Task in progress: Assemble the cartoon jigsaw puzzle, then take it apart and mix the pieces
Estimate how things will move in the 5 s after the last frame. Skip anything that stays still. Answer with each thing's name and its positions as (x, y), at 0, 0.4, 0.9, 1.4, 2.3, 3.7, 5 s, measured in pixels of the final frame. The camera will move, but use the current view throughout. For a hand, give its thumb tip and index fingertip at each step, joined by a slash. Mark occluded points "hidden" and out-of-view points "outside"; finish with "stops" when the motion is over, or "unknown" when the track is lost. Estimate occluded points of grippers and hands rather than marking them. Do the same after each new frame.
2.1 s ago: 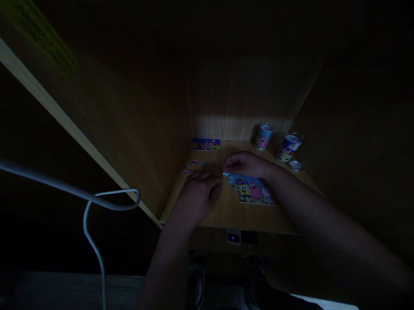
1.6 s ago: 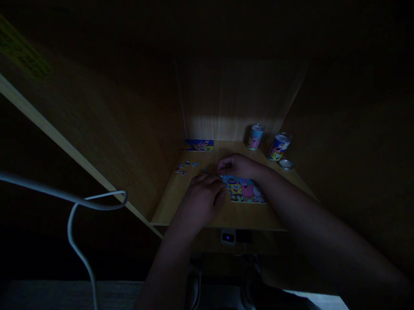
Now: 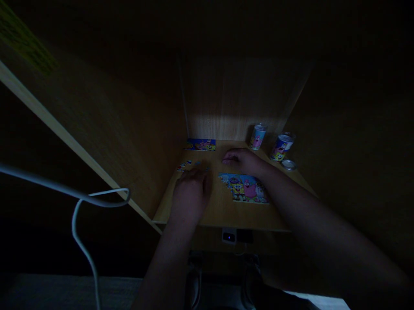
left hand: (206, 181)/(208, 181) (187, 184)/(195, 181) (196, 186)/(206, 180) (199, 181)/(199, 172) (204, 181)/(195, 170) (214, 186)/(208, 173) (209, 183)/(214, 177)

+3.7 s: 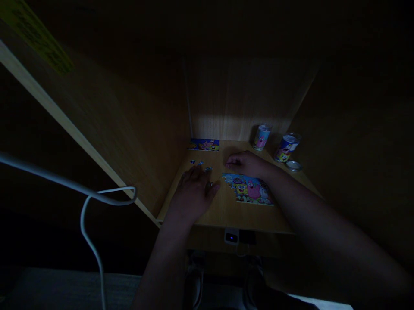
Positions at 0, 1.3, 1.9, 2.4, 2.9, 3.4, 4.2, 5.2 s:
multicolored puzzle piece: hidden hidden (221, 185) (224, 191) (230, 189) (230, 190) (230, 185) (230, 185)
left hand: (218, 186)/(212, 173) (213, 183)/(218, 177) (217, 187)/(218, 187) (225, 197)/(221, 191) (227, 193)/(227, 192) (227, 191)/(227, 189) (225, 185)/(228, 185) (214, 187)/(227, 179)

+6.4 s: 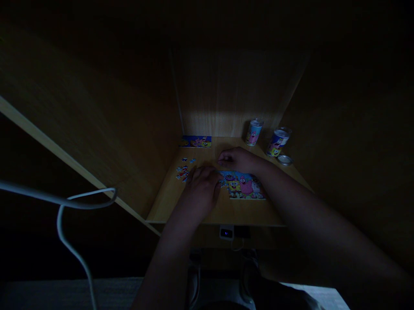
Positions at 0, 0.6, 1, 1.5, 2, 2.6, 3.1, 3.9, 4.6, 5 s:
multicolored puzzle piece: (223, 183) (222, 183) (222, 183) (221, 183) (221, 183) (222, 182) hidden hidden (207, 171) (208, 171)
left hand: (218, 185)/(223, 181) (207, 184)/(218, 177) (213, 181)/(218, 180) (223, 189)/(218, 179) (214, 186)/(220, 182) (220, 187)/(219, 182) (220, 184)/(220, 182) (206, 176)/(208, 182) (201, 172)/(202, 178) (204, 171)/(206, 177)
right hand: (219, 164)/(220, 165) (219, 163)/(219, 165) (219, 163)/(219, 165) (224, 177)/(223, 173) (223, 179)/(222, 174) (223, 179)/(223, 174) (223, 179)/(223, 174) (222, 178)/(222, 172) (208, 179)/(206, 171) (208, 177)/(207, 173)

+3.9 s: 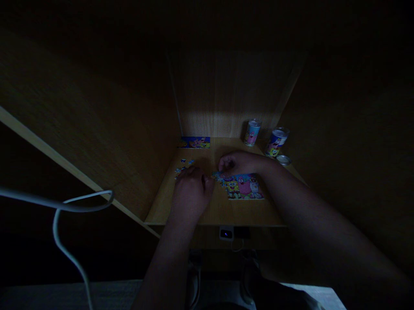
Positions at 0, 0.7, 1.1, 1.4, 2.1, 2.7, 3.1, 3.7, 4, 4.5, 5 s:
multicolored puzzle piece: hidden (205, 172) (206, 172) (206, 170) (213, 174) (220, 184) stops
left hand: (205, 177)/(206, 183) (199, 173)/(201, 180) (202, 172)/(204, 179) (204, 170)/(206, 179) (211, 180)/(213, 173) (220, 190)/(220, 184) (218, 187)/(217, 183) (217, 185)/(217, 181) (219, 186)/(217, 181) (217, 185)/(221, 184) (211, 185)/(223, 183)
right hand: (221, 179)/(221, 173) (206, 180)/(205, 172) (206, 178)/(205, 174) (206, 177)/(208, 173) (212, 169)/(218, 173) (213, 161)/(227, 166) (213, 164)/(226, 168) stops

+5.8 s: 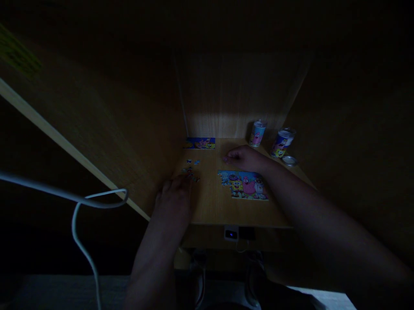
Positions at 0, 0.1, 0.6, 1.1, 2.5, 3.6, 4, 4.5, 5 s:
blue puzzle piece: (197, 163) (197, 163) (197, 163) (197, 163) (197, 163) (217, 195) (221, 193) (226, 187) (230, 185)
left hand: (179, 198)/(193, 179) (186, 197)/(198, 179) (212, 191)/(209, 175) (219, 181)/(209, 167) (200, 185)/(208, 171) (217, 200)/(216, 194) (219, 197)/(219, 193) (226, 192)/(227, 187) (229, 189)/(229, 186)

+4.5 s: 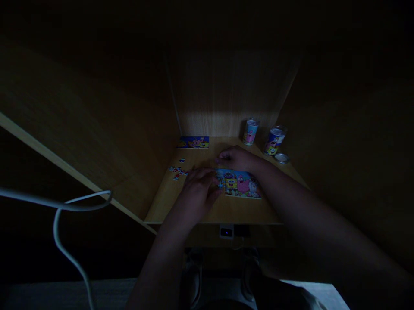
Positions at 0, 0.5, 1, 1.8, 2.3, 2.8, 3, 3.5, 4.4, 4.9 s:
left hand: (219, 191)/(219, 187) (221, 189)/(221, 185) (222, 188)/(223, 186) (223, 187)/(225, 189) (216, 185)/(228, 181) (218, 187)/(227, 190) (217, 187)/(223, 190) (217, 188)/(226, 184) (172, 192)/(186, 172) (187, 188)/(193, 176)

